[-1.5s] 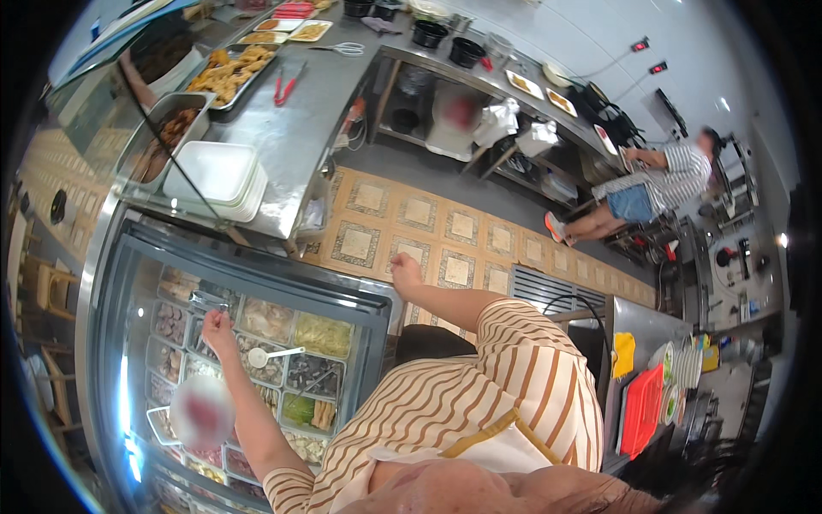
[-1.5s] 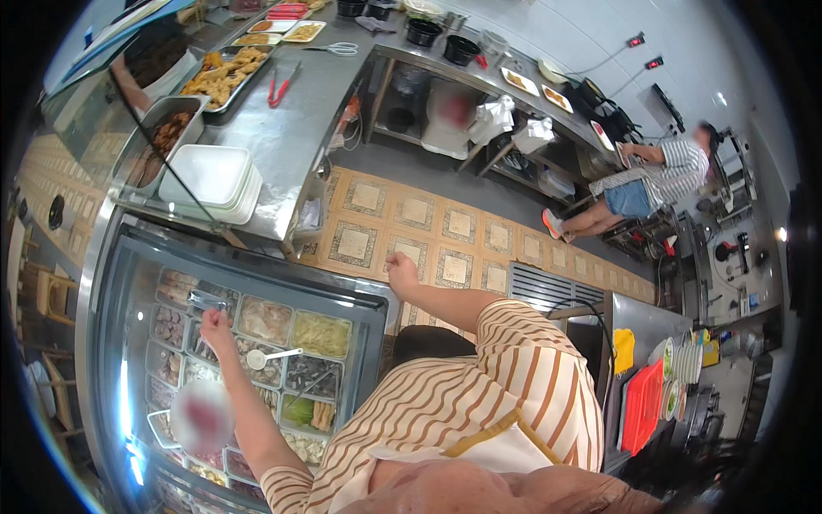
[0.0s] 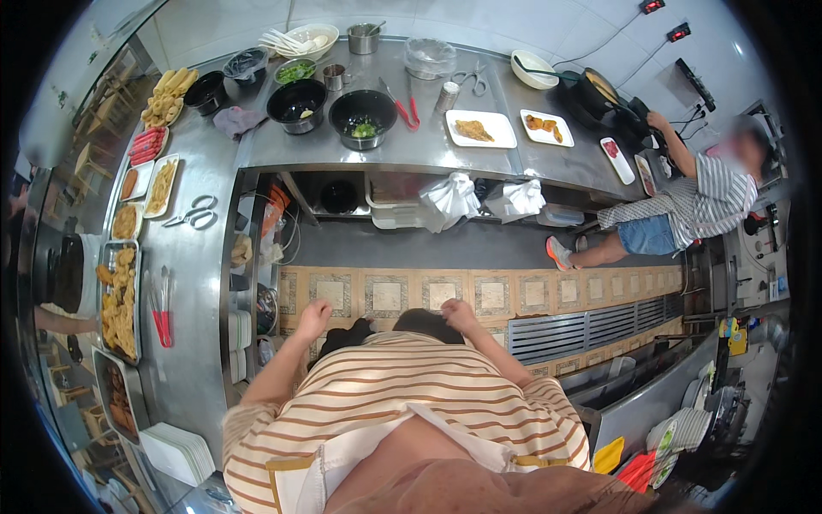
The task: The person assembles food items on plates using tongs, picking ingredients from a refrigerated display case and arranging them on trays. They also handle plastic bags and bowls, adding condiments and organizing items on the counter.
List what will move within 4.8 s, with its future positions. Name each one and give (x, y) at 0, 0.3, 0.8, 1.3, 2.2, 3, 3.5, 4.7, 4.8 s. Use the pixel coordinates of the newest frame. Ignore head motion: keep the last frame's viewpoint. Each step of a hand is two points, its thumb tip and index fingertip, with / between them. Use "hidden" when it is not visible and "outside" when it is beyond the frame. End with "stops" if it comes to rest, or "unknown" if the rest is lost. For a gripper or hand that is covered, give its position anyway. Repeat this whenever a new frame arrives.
red-handled metal tongs: (403, 105) (403, 105) (403, 105) (403, 105) (403, 105) (325, 88) (207, 250) (440, 139) (440, 143)
white-handled kitchen scissors: (194, 215) (194, 215) (194, 215) (194, 215) (194, 215) (194, 215) (190, 215) (501, 175) (497, 175)
left hand: (331, 307)/(329, 305) (358, 228)/(358, 213) (335, 151)/(332, 153) (340, 126)/(344, 128) (366, 129)/(368, 117) (296, 123)/(310, 120) (199, 254)/(218, 239) (438, 146)/(435, 149) (441, 151)/(432, 149)
right hand: (446, 310)/(444, 308) (457, 240)/(455, 236) (413, 141)/(434, 129) (409, 122)/(416, 117) (456, 124)/(462, 123) (341, 104)/(334, 82) (211, 219)/(206, 213) (493, 183)/(485, 185) (492, 185)/(483, 189)

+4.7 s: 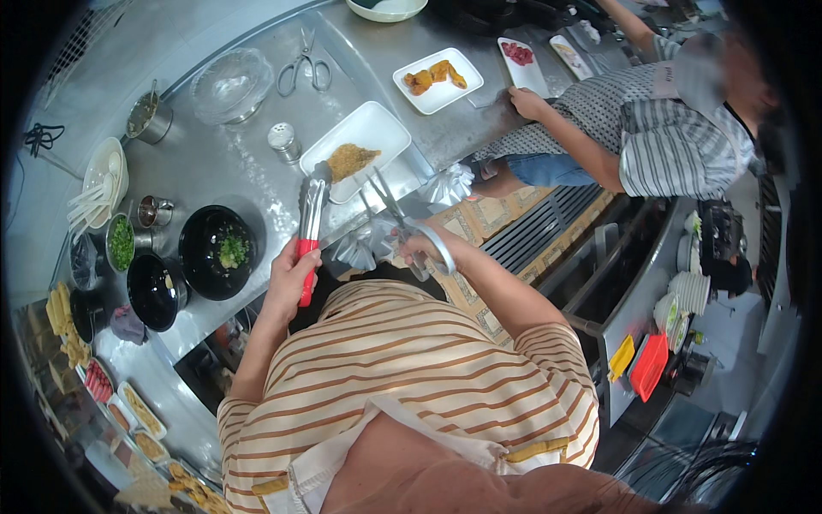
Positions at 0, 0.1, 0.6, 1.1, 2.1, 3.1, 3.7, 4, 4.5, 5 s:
red-handled metal tongs: (311, 231) (313, 231) (324, 224) (334, 220) (340, 212) (332, 216) (317, 213) (329, 214) (329, 207) (323, 202)
white-handled kitchen scissors: (408, 229) (402, 221) (401, 202) (407, 184) (407, 165) (399, 168) (407, 181) (398, 172) (396, 170) (399, 182)
breaded fried chicken cutlet: (349, 159) (349, 159) (349, 157) (360, 145) (372, 137) (372, 144) (363, 145) (376, 143) (378, 141) (368, 140)
left hand: (316, 254)/(313, 244) (323, 250)/(310, 238) (337, 235)/(328, 229) (339, 225)/(339, 225) (344, 221)/(344, 220) (334, 224)/(340, 222) (319, 218)/(325, 220) (330, 220)/(335, 221) (329, 212)/(333, 215) (326, 207)/(328, 211)
right hand: (404, 247)/(395, 239) (404, 242)/(394, 238) (403, 218)/(397, 218) (412, 209)/(404, 207) (409, 186)/(404, 186) (409, 190)/(401, 184) (420, 205)/(409, 198) (407, 196)/(397, 191) (399, 187)/(396, 180) (405, 201)/(400, 198)

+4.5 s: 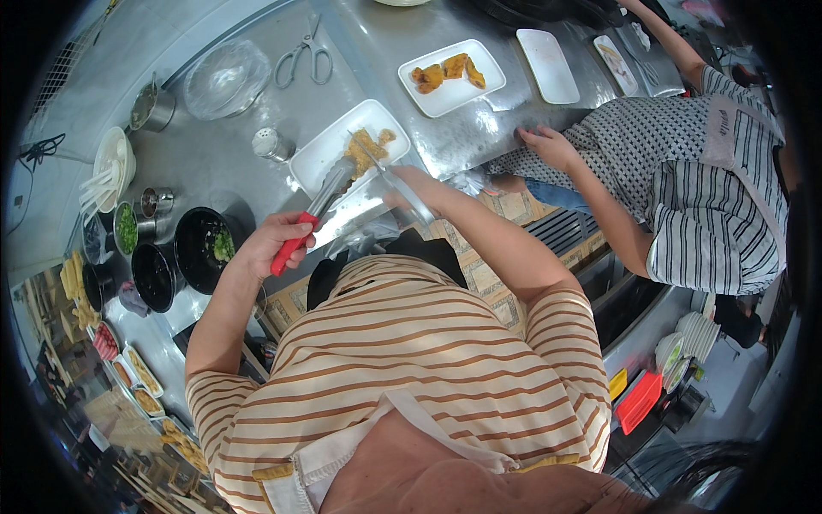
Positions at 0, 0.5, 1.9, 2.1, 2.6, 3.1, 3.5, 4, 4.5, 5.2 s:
red-handled metal tongs: (312, 215) (309, 207) (310, 213) (313, 216) (319, 215) (329, 185) (329, 183) (328, 181) (324, 190) (261, 378)
white-handled kitchen scissors: (389, 177) (392, 189) (383, 195) (384, 197) (381, 198) (419, 203) (415, 188) (413, 174) (421, 182) (330, 259)
breaded fried chicken cutlet: (363, 150) (355, 148) (345, 149) (347, 148) (369, 143) stops
left hand: (307, 224)/(313, 225) (307, 216)/(311, 218) (310, 227)/(316, 219) (313, 232)/(320, 220) (316, 229)/(322, 225) (319, 221)/(308, 192) (320, 222)/(306, 190) (319, 221)/(304, 185) (325, 231)/(308, 208) (270, 383)/(272, 375)
right hand: (389, 196)/(389, 187) (395, 211)/(392, 206) (388, 223)/(394, 209) (387, 223)/(391, 205) (378, 210)/(385, 197) (411, 218)/(417, 205) (414, 211)/(422, 198) (411, 191)/(421, 177) (417, 203)/(422, 183) (350, 273)/(331, 260)

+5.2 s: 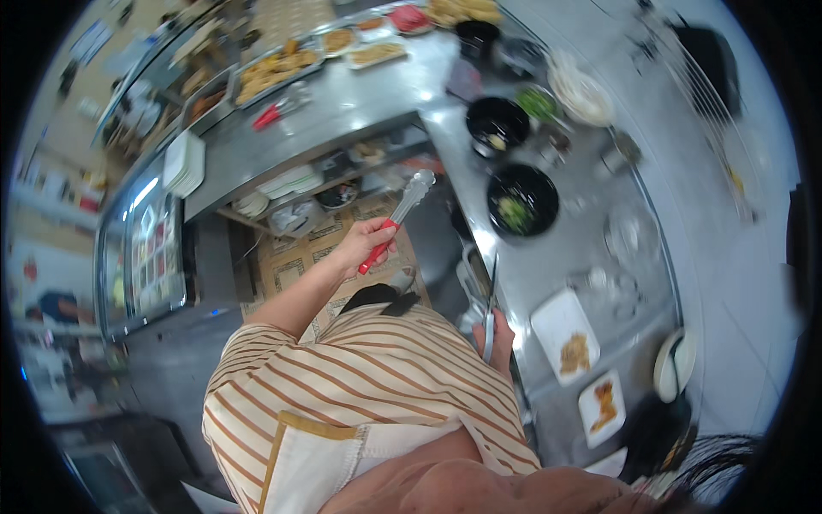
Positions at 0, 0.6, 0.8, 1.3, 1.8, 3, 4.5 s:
red-handled metal tongs: (396, 220) (237, 116) (246, 92) (263, 89) (265, 76) (551, 333) (341, 151)
white-handled kitchen scissors: (491, 308) (374, 195) (359, 187) (347, 178) (355, 182) (533, 378) (376, 179)
left hand: (390, 228)/(395, 231) (245, 127)/(243, 128) (252, 108)/(245, 105) (269, 103)/(266, 96) (268, 91)/(271, 90) (533, 330)/(532, 330) (344, 174)/(338, 153)
right hand: (477, 326)/(489, 309) (378, 211)/(385, 193) (360, 203)/(369, 185) (349, 193)/(359, 184) (353, 199)/(365, 183) (518, 372)/(525, 369) (374, 193)/(385, 173)

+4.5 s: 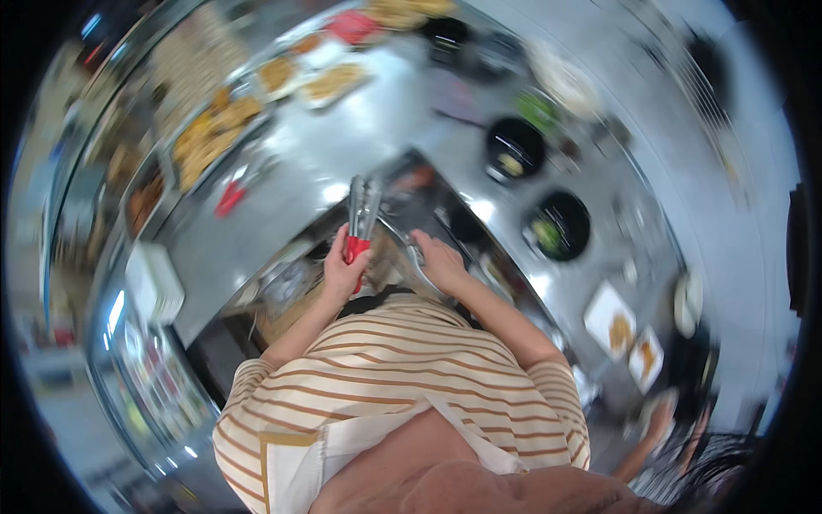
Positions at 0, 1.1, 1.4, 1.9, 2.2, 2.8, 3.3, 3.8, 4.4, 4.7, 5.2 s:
red-handled metal tongs: (361, 231) (215, 261) (191, 267) stops
white-handled kitchen scissors: (411, 251) (198, 267) (196, 236) stops
black bowl with chopped scallions: (557, 225) (557, 225) (557, 225) (557, 225) (560, 226) (566, 231) (574, 238) (599, 252) (612, 249) stops
metal seasoning shaker: (623, 270) (623, 270) (623, 270) (623, 270) (623, 270) (616, 205) (611, 200) (611, 200) (611, 200) (616, 196) (608, 174)
clear round plastic lids in wrapping: (638, 221) (638, 221) (638, 221) (638, 221) (638, 221) (638, 221) (639, 222) (630, 310) (643, 304) stops
left hand: (367, 253)/(347, 226) (215, 263)/(200, 259) (266, 199)/(254, 189) (481, 226)/(476, 216) (528, 213)/(522, 203) (530, 220)/(535, 210) (534, 232)/(540, 223) (560, 243)/(564, 236) (550, 233)/(544, 221) (554, 185)/(533, 161) (577, 160)/(559, 140)
right hand: (409, 264)/(412, 236) (338, 232)/(332, 230) (485, 285)/(484, 285) (555, 310)/(558, 302) (609, 281)/(632, 292) (610, 209)/(630, 212) (629, 238)/(633, 239) (613, 329)/(621, 327) (639, 300)/(655, 290) (606, 205)/(622, 190) (603, 179)/(617, 168)

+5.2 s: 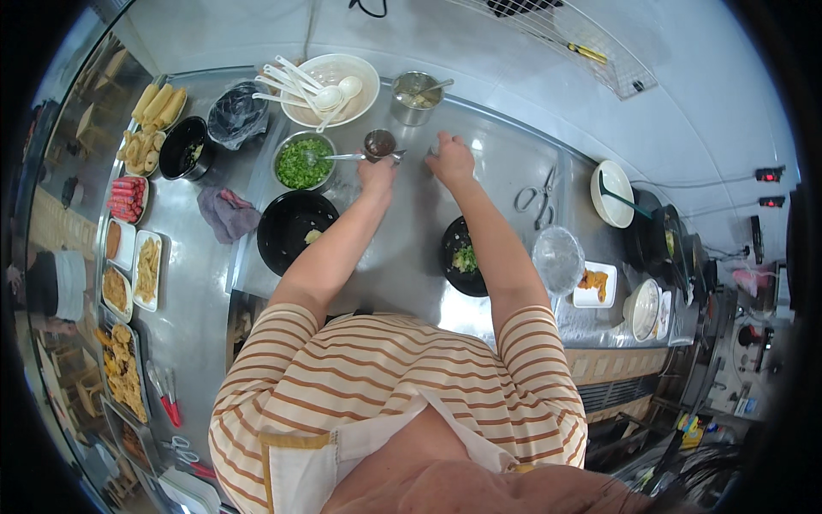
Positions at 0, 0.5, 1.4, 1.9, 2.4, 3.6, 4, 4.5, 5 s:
black bowl with chopped scallions: (467, 256) (467, 256) (467, 256) (467, 256) (478, 255) (489, 261) (486, 259) (496, 239) (498, 230)
black bowl with minced garlic: (295, 230) (295, 230) (302, 231) (305, 230) (326, 235) (322, 228) stops
metal seasoning shaker: (434, 152) (414, 122) stops
clear round plastic lids in wrapping: (559, 260) (559, 260) (559, 260) (559, 260) (559, 260) (559, 260) (552, 257) (553, 254) (550, 212)
small steel sauce cup: (379, 146) (380, 127) stops
left hand: (392, 161)/(364, 148) (392, 157)/(370, 148) (304, 277)/(283, 249) (307, 278)/(297, 256) (319, 282)/(313, 261) (329, 281)/(317, 257) (437, 293)/(453, 277) (463, 266)/(468, 259) (468, 259)/(472, 251)
right hand: (432, 161)/(442, 136) (423, 135)/(438, 110) (510, 287)/(514, 278) (501, 291)/(500, 289) (490, 280)/(500, 278) (508, 289)/(513, 289) (524, 283)/(539, 279) (530, 280)/(538, 275) (535, 243)/(539, 241)

